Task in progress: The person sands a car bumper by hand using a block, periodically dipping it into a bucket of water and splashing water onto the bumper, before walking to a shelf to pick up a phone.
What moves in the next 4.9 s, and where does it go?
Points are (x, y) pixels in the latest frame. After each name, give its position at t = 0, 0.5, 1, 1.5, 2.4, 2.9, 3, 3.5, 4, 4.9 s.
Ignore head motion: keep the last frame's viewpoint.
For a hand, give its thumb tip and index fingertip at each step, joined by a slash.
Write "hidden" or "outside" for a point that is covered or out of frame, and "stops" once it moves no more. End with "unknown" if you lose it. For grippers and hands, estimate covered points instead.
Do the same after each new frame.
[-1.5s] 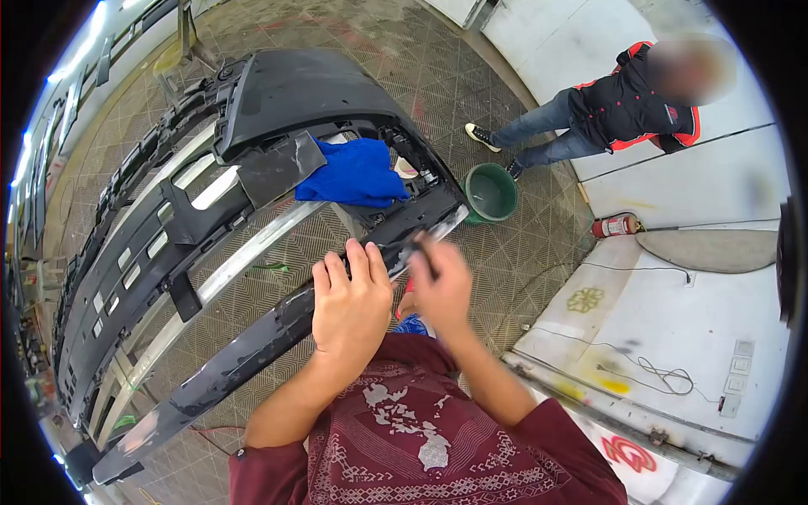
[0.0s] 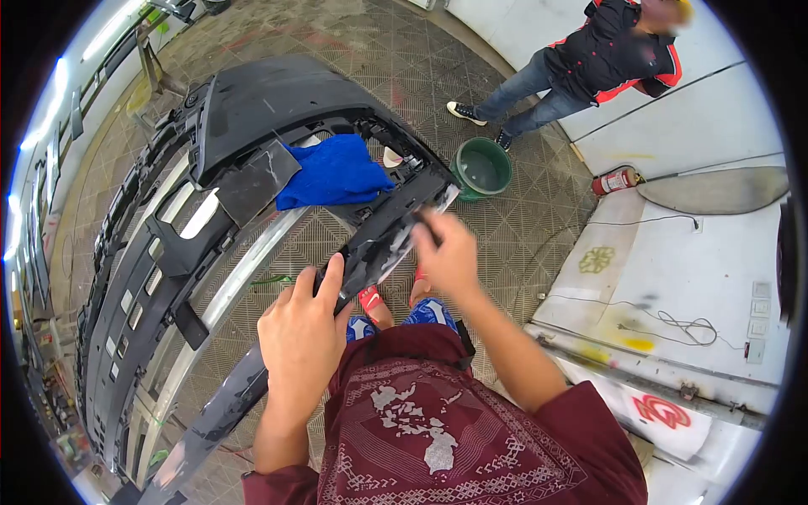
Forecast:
black sanding block wrapped in sandpaper: (428, 229) (438, 216) (445, 214) (429, 244) (418, 246) (447, 216) (461, 204) (404, 267) (441, 234) (509, 176)
left hand: (345, 305)/(334, 256) (346, 306)/(336, 254) (347, 306)/(337, 255) (345, 305)/(335, 253) (350, 310)/(337, 257) (356, 309)/(343, 256) (358, 311)/(343, 259) (366, 318)/(345, 264) (369, 318)/(346, 265) (443, 254)/(410, 234)
right hand: (415, 233)/(418, 213) (430, 217)/(432, 201) (436, 218)/(438, 202) (429, 235)/(432, 217) (426, 236)/(426, 217) (437, 223)/(438, 204) (446, 210)/(448, 195) (416, 252)/(416, 229) (427, 244)/(427, 222) (504, 175)/(505, 167)

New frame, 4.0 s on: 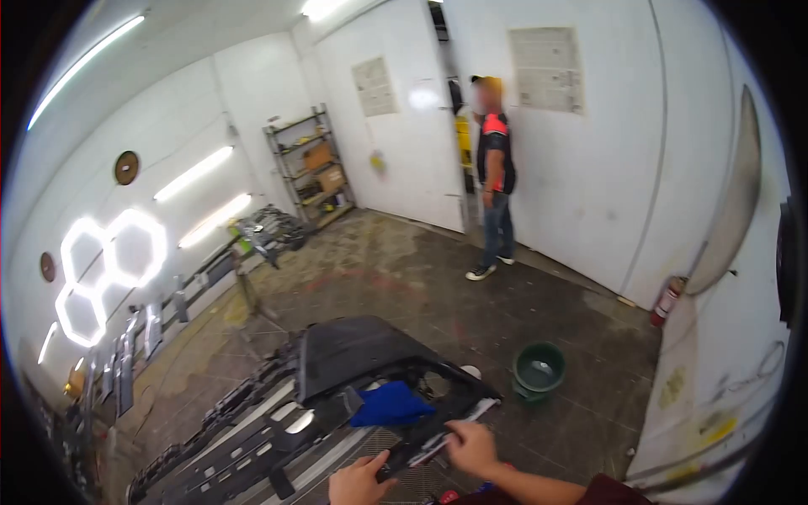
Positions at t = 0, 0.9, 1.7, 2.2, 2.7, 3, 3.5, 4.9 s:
black sanding block wrapped in sandpaper: (453, 433) (533, 375) (518, 389) (488, 391) (473, 418) (482, 404) (473, 411) (484, 391)
left hand: (399, 480)/(385, 452) (468, 448)/(436, 437) (489, 432)/(473, 436) (458, 429)/(453, 426) (468, 439)/(463, 431) stops
right hand: (443, 440)/(442, 427) (527, 376)/(529, 369) (514, 392)/(514, 384) (482, 395)/(483, 389) (471, 410)/(473, 400) (474, 401)/(480, 392) (467, 408)/(470, 398) (479, 395)/(480, 388)

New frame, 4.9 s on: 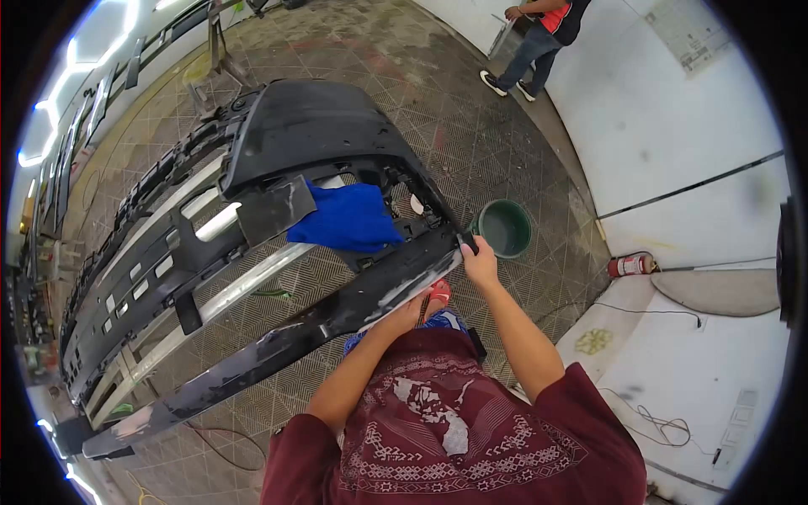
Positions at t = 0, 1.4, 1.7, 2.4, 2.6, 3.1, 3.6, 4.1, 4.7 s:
black sanding block wrapped in sandpaper: (470, 244) hidden hidden (476, 259) (441, 292) (471, 258) (455, 270) (469, 253) (473, 261)

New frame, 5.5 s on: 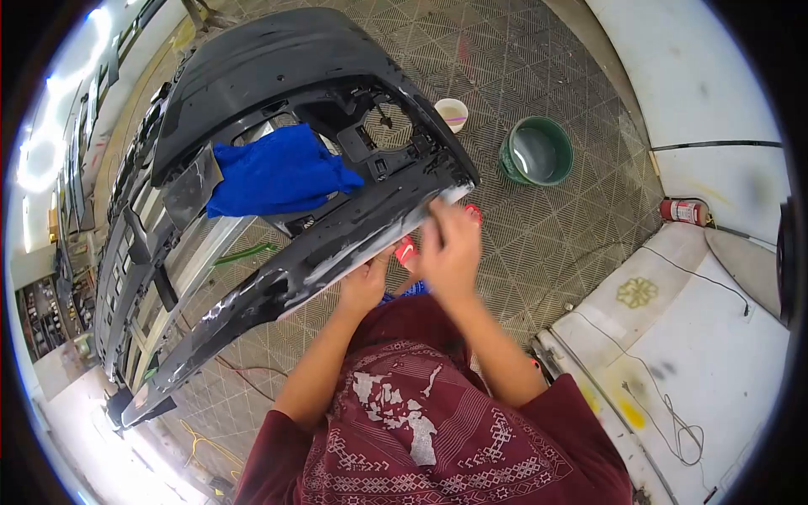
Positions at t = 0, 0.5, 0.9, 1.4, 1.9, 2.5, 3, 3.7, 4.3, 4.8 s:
black sanding block wrapped in sandpaper: (436, 225) (464, 187) (426, 230) (338, 291) (334, 292) (297, 319) (298, 317) (368, 265) (364, 256) (428, 227)
left hand: (389, 243)/(391, 230) (395, 246)/(395, 231) (387, 254)/(388, 234) (391, 256)/(393, 234) (337, 243)/(373, 253) (329, 258)/(358, 255) (331, 262)/(359, 259) (329, 252)/(363, 253) (348, 245)/(383, 251) (346, 245)/(383, 253)
right hand: (433, 216)/(439, 199) (446, 194)/(449, 182) (415, 227)/(422, 207) (347, 280)/(349, 257) (344, 280)/(343, 255) (293, 302)/(306, 283) (291, 305)/(301, 283) (355, 264)/(366, 240) (375, 248)/(385, 226) (418, 222)/(430, 205)

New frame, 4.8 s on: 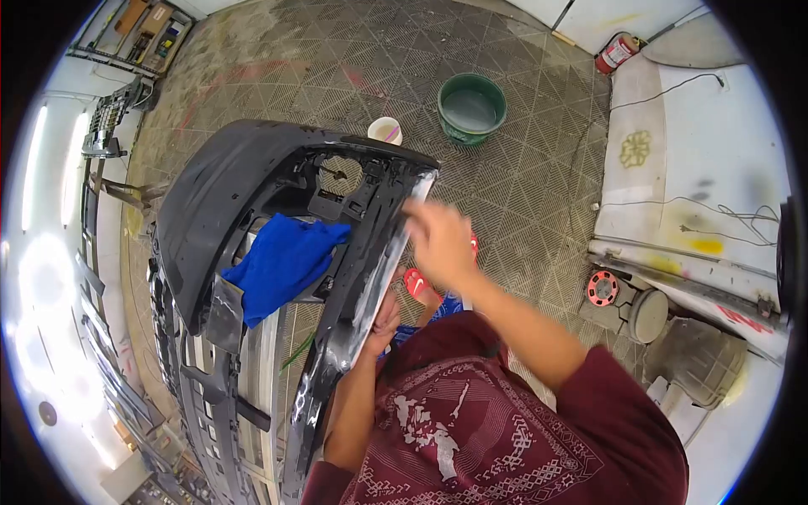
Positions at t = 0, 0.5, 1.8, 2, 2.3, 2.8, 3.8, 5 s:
black sanding block wrapped in sandpaper: (417, 222) (420, 192) (439, 180) (441, 179) (441, 177) (435, 190) (396, 283) (387, 258)
left hand: (367, 279)/(399, 267) (365, 281)/(401, 268) (352, 285)/(386, 268) (351, 283)/(389, 271) (348, 283)/(382, 262) (347, 292)/(380, 276) (361, 284)/(385, 272) (353, 318)/(377, 302)
right hand: (407, 225)/(406, 206) (419, 189)/(418, 174) (434, 176)/(433, 164) (438, 177)/(435, 165) (437, 178)/(433, 165) (428, 190)/(425, 176) (386, 262)/(387, 240) (376, 273)/(377, 252)

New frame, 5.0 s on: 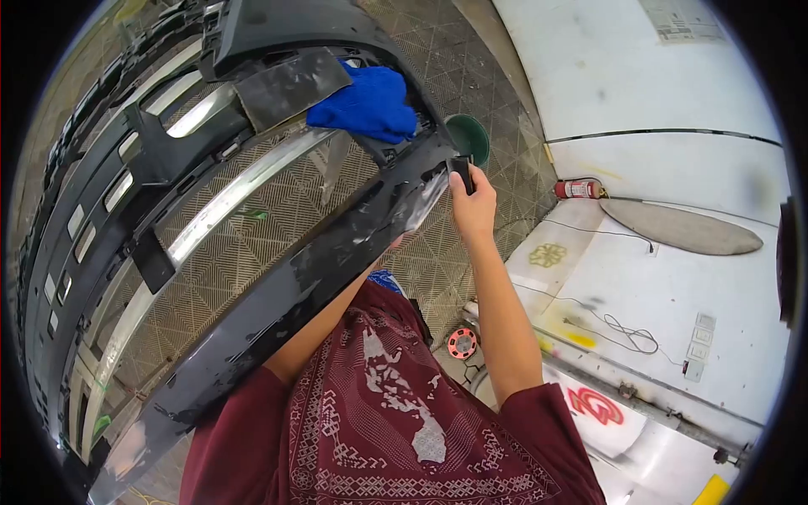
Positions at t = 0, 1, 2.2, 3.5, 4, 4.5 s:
black sanding block wrapped in sandpaper: (463, 174) (460, 192) (472, 144) (491, 182) (498, 154) (502, 121)
left hand: (378, 204)/(401, 206) (401, 172)/(420, 187) (461, 171)/(456, 151) (452, 167)/(430, 180) (466, 160)/(452, 158) (468, 172)/(459, 159)
right hand: (447, 178)/(451, 165) (463, 184)/(466, 167) (470, 139)/(466, 139) (500, 167)/(489, 181) (502, 159)/(488, 159) (503, 128)/(492, 118)

